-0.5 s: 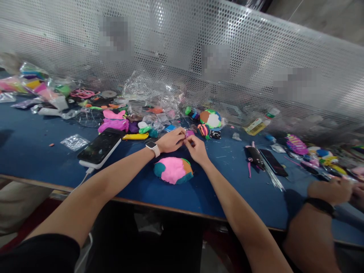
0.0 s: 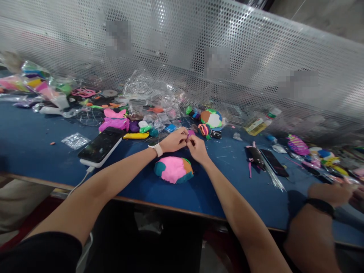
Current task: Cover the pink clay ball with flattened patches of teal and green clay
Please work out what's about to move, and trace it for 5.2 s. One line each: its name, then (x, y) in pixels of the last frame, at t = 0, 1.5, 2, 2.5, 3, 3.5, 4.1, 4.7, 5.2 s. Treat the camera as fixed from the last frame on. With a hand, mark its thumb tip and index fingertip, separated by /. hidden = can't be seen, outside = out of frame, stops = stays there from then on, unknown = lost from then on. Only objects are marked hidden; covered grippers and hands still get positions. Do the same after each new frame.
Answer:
purple clay in a small clear bag: (189, 134) (186, 134) (184, 134) (183, 135) (186, 136) (168, 125) (174, 128) hidden hidden
small piece of purple clay: hidden hidden hidden hidden hidden (214, 136) (202, 138) (196, 142) (198, 141)
left hand: (186, 141)/(183, 145) (189, 137)/(188, 133) (185, 132)/(184, 135) (187, 134)/(186, 137) (188, 133)/(184, 140) (171, 118)/(168, 126) (171, 131)/(176, 127) (176, 135)/(181, 132) (180, 135)/(182, 133)
right hand: (186, 140)/(189, 145) (194, 135)/(195, 135) (184, 142)/(185, 133) (179, 146)/(179, 133) (184, 138)/(180, 139) (213, 127)/(214, 137) (202, 128)/(201, 136) (193, 139)/(199, 132) (203, 127)/(194, 135)

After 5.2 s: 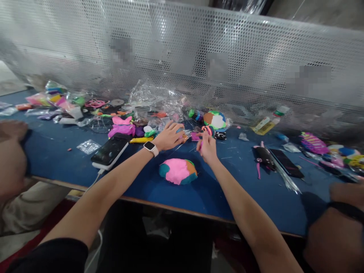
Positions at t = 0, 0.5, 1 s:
left hand: (183, 138)/(185, 135) (123, 141)/(120, 136) (108, 153)/(108, 134)
right hand: (204, 128)/(197, 136) (193, 135)/(197, 145) (189, 137)/(193, 148)

